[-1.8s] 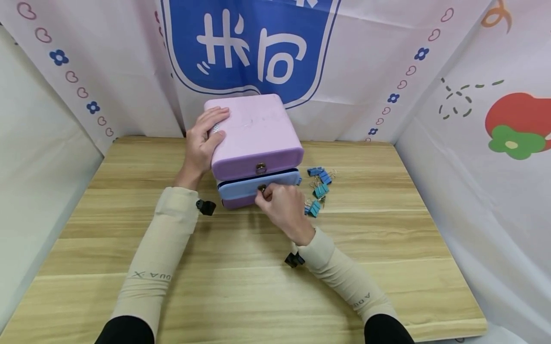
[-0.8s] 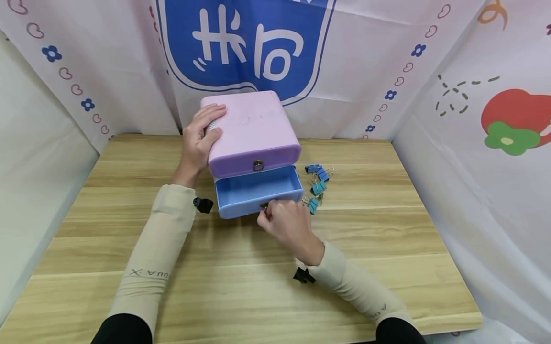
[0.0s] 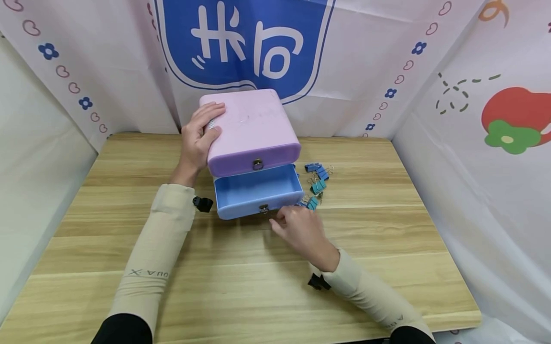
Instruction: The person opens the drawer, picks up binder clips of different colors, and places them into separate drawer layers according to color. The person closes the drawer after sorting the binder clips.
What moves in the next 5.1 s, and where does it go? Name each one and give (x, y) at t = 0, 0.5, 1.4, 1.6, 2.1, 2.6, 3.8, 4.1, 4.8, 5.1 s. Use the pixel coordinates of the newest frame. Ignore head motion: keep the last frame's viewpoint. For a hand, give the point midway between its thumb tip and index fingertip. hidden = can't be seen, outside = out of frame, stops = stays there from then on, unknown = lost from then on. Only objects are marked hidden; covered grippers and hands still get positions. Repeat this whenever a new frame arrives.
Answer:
teal binder clip: (313, 203) (312, 203) (312, 203) (312, 203) (311, 203) (313, 203) (322, 179) (312, 175) (286, 177) (284, 181)
right hand: (267, 221) (293, 214) (303, 204) (302, 203) (301, 203) (303, 206) (310, 180) (301, 177) (276, 182) (276, 182)

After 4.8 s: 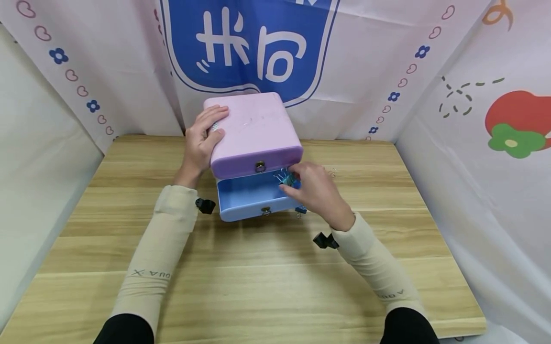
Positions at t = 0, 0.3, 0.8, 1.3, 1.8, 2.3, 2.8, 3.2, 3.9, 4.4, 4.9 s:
teal binder clip: (288, 179) (287, 183) (285, 191) stops
teal binder clip: (323, 188) (323, 188) (323, 188) (323, 188) (323, 188) (323, 188) (322, 189) (322, 187) (322, 180) (310, 180) (295, 181)
right hand: (278, 184) (279, 184) (291, 175) (310, 178) (314, 188) (317, 196) (315, 197) (317, 191) (310, 183) (298, 182) (285, 183)

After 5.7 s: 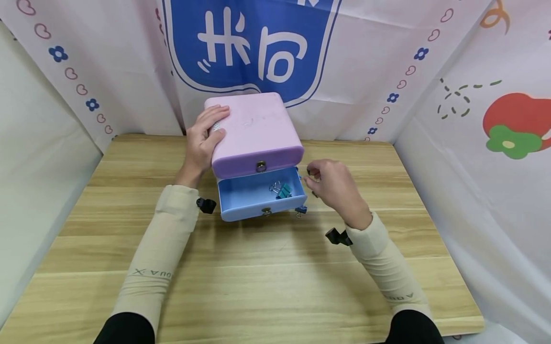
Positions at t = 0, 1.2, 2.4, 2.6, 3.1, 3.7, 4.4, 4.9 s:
teal binder clip: (317, 192) (317, 192) (317, 185) (317, 184) (316, 173) (313, 169) (300, 173) (280, 182)
right hand: (298, 176) (312, 179) (313, 183) (314, 180) (314, 173) (310, 166) (297, 170) (276, 180)

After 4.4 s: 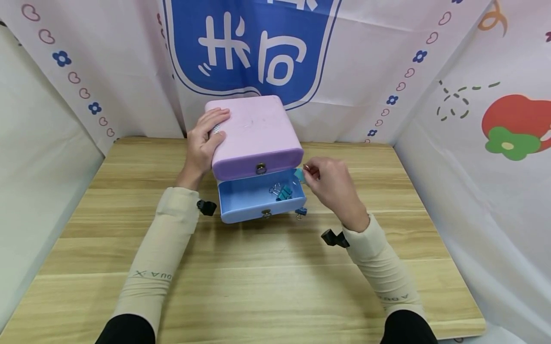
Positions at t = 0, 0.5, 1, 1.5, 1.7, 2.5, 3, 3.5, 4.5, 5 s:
teal binder clip: (300, 175) (280, 184) (261, 189) (259, 195) stops
right hand: (297, 172) (275, 182) (256, 186) (249, 190) (255, 188) (274, 205) (270, 222) (262, 223) (260, 220) (257, 217)

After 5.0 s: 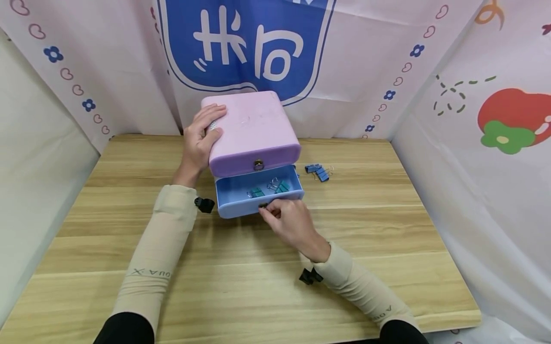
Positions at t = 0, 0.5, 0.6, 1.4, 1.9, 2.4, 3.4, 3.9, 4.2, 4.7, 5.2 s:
light blue drawer: (259, 191) (258, 188) (258, 187) (257, 183) stops
right hand: (255, 214) (253, 208) (253, 206) (250, 193) (249, 189) (248, 187) (253, 181) (255, 173) stops

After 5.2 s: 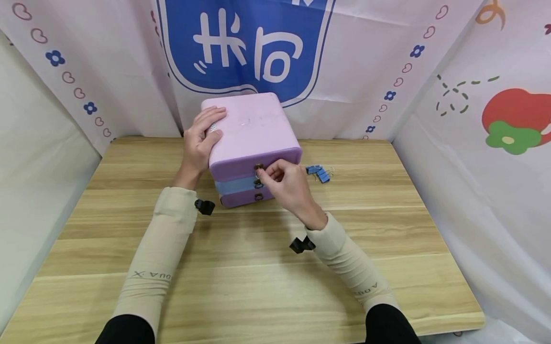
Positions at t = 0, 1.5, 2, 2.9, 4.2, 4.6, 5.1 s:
purple drawer: (257, 165) (259, 178) stops
right hand: (255, 176) (262, 198) (263, 203) (279, 213) (289, 209) (289, 206) (292, 204)

